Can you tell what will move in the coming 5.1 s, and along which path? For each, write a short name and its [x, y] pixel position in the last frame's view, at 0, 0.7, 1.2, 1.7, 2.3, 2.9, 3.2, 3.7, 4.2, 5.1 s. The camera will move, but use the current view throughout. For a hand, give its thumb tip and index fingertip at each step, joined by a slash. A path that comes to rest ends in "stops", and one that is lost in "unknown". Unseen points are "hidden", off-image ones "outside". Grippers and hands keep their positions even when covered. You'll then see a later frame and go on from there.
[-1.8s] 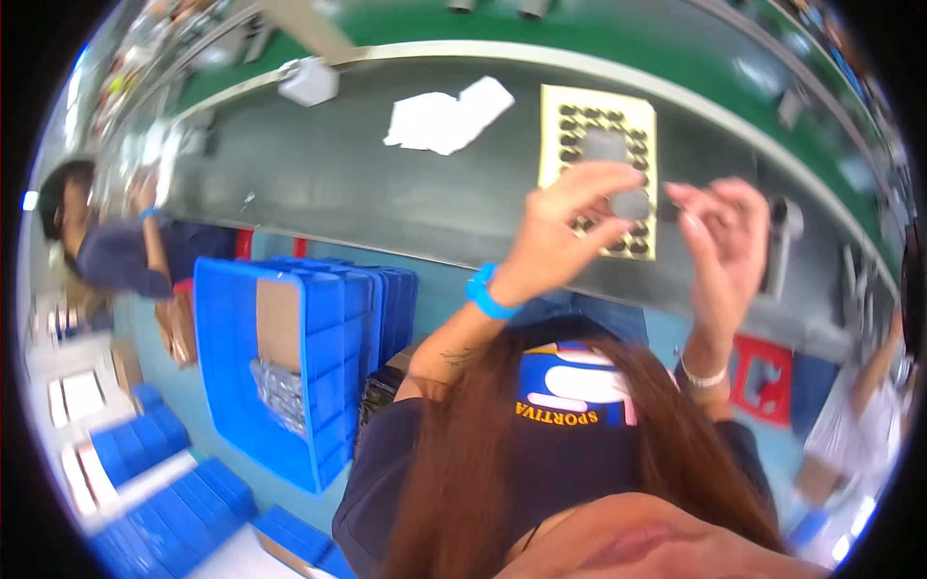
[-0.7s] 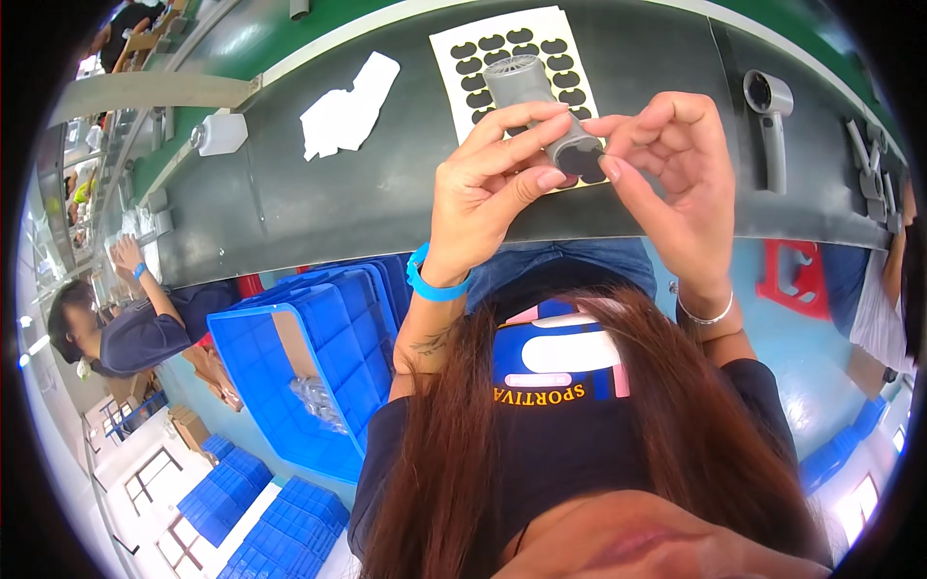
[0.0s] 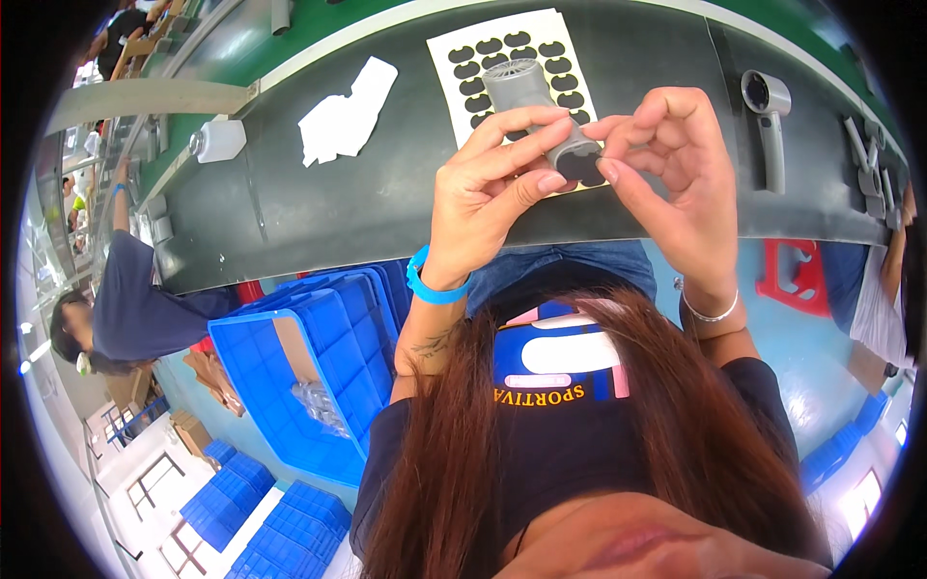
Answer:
gray hair dryer housing: [535, 113] [534, 113] [534, 112] [535, 112] [536, 110] [502, 95] [506, 93] [507, 90] outside outside
black oval sticker: [579, 166] [581, 166] [582, 165] [583, 164] [582, 160] [510, 111] [522, 107] [512, 119] outside hidden
left hand: [556, 176]/[567, 126] [558, 176]/[570, 126] [562, 172]/[572, 129] [564, 169]/[575, 130] [564, 168]/[575, 131] [491, 116]/[505, 82] [498, 105]/[516, 72] [520, 131]/[512, 96] outside outside

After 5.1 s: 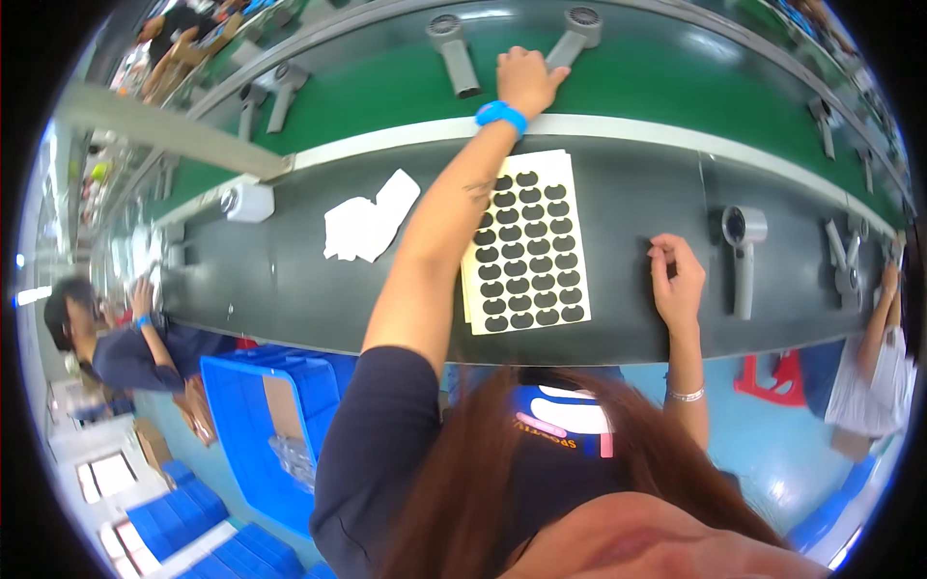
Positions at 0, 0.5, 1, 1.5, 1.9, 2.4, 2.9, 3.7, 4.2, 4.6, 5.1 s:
gray hair dryer housing: [571, 42] [511, 131] [472, 231] [469, 238] [449, 248] [500, 259] [509, 264] [513, 260] stops
black oval sticker: hidden hidden [560, 170] [565, 162] [575, 265] [526, 313] [537, 309] stops
left hand: [566, 72]/[537, 68] [488, 108]/[466, 61] [488, 250]/[464, 208] [486, 254]/[463, 217] [456, 269]/[423, 215] [510, 309]/[493, 276] [526, 324]/[517, 281] [527, 320]/[524, 286] [527, 318]/[524, 287] [526, 318]/[525, 287] [522, 309]/[524, 287]
right hand: [657, 250]/[654, 241] [629, 230]/[627, 219] [548, 170]/[553, 166] [576, 163]/[573, 164] [586, 258]/[614, 222] [551, 311]/[577, 278] [561, 303]/[584, 280] [569, 301]/[592, 275] [566, 304]/[592, 275] unknown

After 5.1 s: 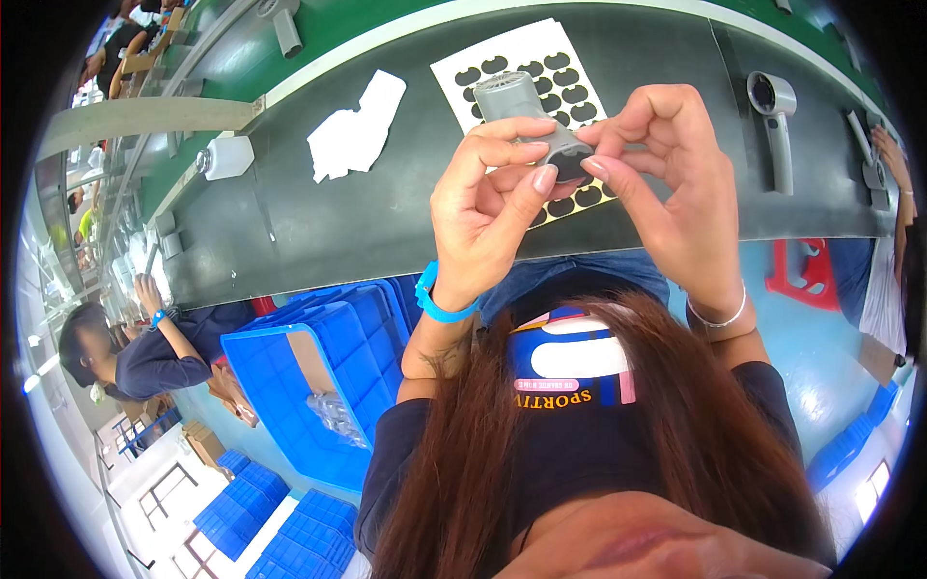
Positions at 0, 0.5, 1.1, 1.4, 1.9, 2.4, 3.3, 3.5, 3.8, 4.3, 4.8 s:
gray hair dryer housing: [527, 119] [530, 124] [534, 130] [538, 131] [535, 134] [498, 114] outside outside outside outside outside
black oval sticker: [569, 166] [564, 174] [570, 177] [565, 169] [575, 165] [549, 150] outside hidden hidden hidden hidden
yellow sheet of black stickers: [524, 120] [524, 120] [524, 120] [524, 120] [524, 120] [524, 120] [524, 120] [524, 120] [524, 120] [572, 137] [554, 136]
right hand: [600, 160]/[622, 117] [592, 166]/[613, 120] [593, 170]/[615, 123] [597, 162]/[611, 111] [606, 157]/[622, 105] [572, 139]/[549, 98] [581, 78]/[576, 64] [581, 76]/[579, 64] [566, 71]/[573, 70] [601, 77]/[598, 68] [777, 192]/[815, 189]

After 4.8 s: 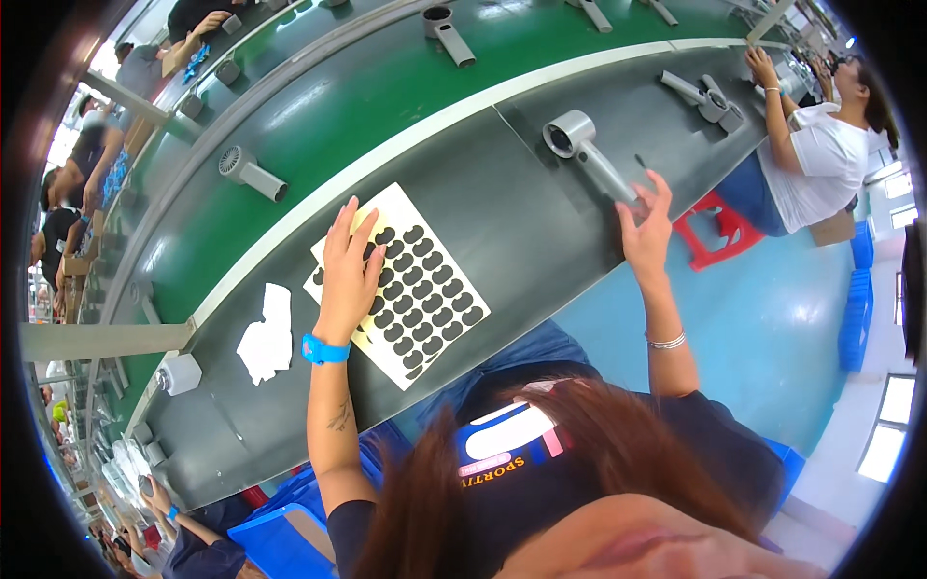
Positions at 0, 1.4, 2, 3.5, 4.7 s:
gray hair dryer housing: [589, 156] [378, 303] [375, 301] [374, 302] [285, 229]
black oval sticker: hidden [396, 339] [395, 336] [400, 332] [304, 272]
yellow sheet of black stickers: [407, 287] [375, 296] stops
left hand: [380, 246]/[378, 215] [415, 348]/[395, 301] [409, 345]/[397, 302] [410, 337]/[401, 304] [335, 256]/[301, 248]
right hand: [619, 207]/[651, 176] [427, 321]/[419, 266] [427, 318]/[420, 262] [426, 317]/[423, 269] [418, 253]/[417, 230]

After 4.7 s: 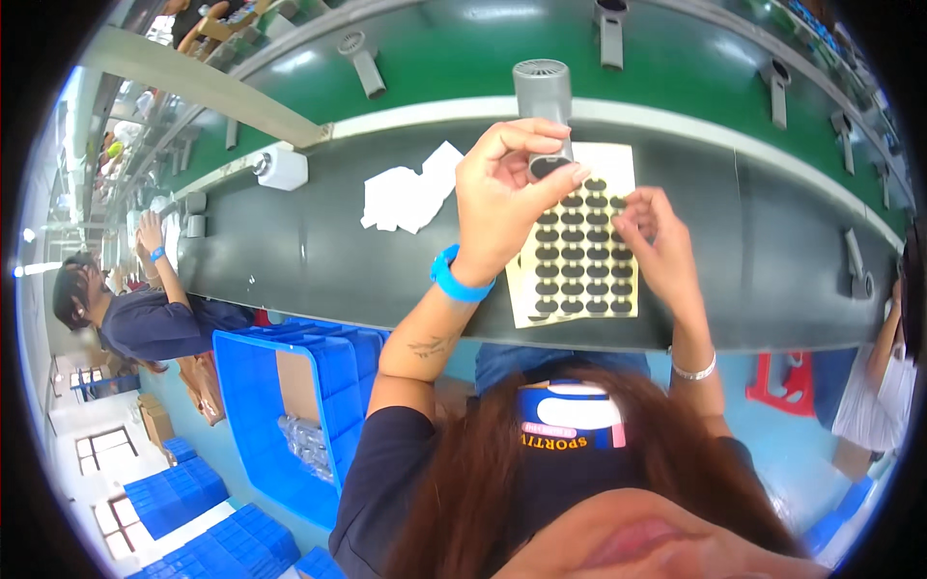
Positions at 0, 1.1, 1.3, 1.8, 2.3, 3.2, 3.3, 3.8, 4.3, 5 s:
gray hair dryer housing: [545, 113] [526, 36] [526, 36] outside [420, 93] stops
gray hair dryer housing: [778, 90] [778, 90] [778, 90] [778, 90] [747, 69] [555, 312] [555, 310] [569, 311] [600, 296] [614, 289]
black oval sticker: hidden [565, 170] [569, 167] [598, 151] [600, 166] [606, 217] [620, 248] [619, 295] [607, 292] [610, 291]
left hand: [579, 175]/[553, 143] [564, 216]/[552, 160] [555, 164]/[537, 119] [467, 27]/[448, 23] [451, 79]/[426, 54] [583, 269]/[572, 212] [581, 267]/[572, 220] [588, 295]/[590, 246] [597, 313]/[608, 254] [597, 301]/[610, 254]
right hand: [617, 222]/[627, 203] [575, 167]/[579, 162] [579, 166]/[582, 162] [605, 152]/[604, 151] [730, 101]/[764, 98] [602, 277]/[629, 238] [629, 261]/[637, 242] [637, 290]/[676, 253] [629, 291]/[667, 250] [630, 291]/[664, 250]

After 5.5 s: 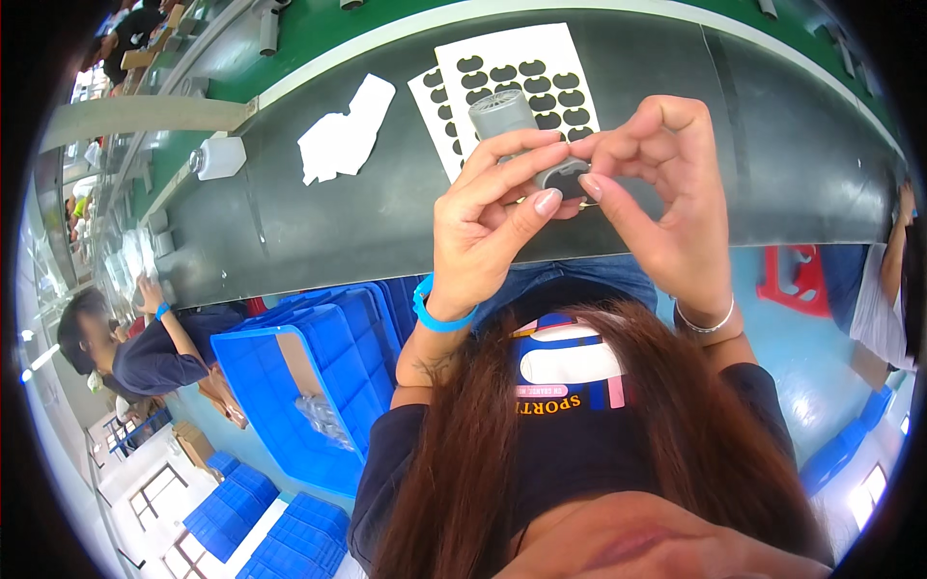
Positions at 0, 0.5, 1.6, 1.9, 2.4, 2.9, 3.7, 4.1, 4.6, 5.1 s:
gray hair dryer housing: [520, 136] [539, 140] [330, 128] outside outside stops
black oval sticker: [566, 182] [573, 187] [507, 165] hidden hidden hidden hidden hidden hidden hidden
black oval sticker: hidden hidden hidden [462, 67] [462, 67] [462, 67] [466, 65] [487, 53] [540, 13] hidden
white cloth: [343, 135] [343, 135] [343, 135] [343, 135] [343, 135] [343, 135] [343, 135] [350, 124] [365, 89] [359, 105]
left hand: [555, 198]/[565, 148] [561, 198]/[569, 153] [485, 143]/[484, 140] [187, 332]/[147, 230] [177, 526]/[151, 525] outside [357, 149]/[348, 138] [377, 140]/[364, 129] [336, 73]/[340, 90] [334, 89]/[341, 96]
right hand: [595, 180]/[626, 123] [598, 182]/[628, 124] [523, 149]/[478, 120] [555, 5]/outside outside [485, 69]/[483, 53] [485, 59]/[488, 52] [506, 41]/[508, 43] [563, 13]/[560, 12] [612, 25]/[614, 8]

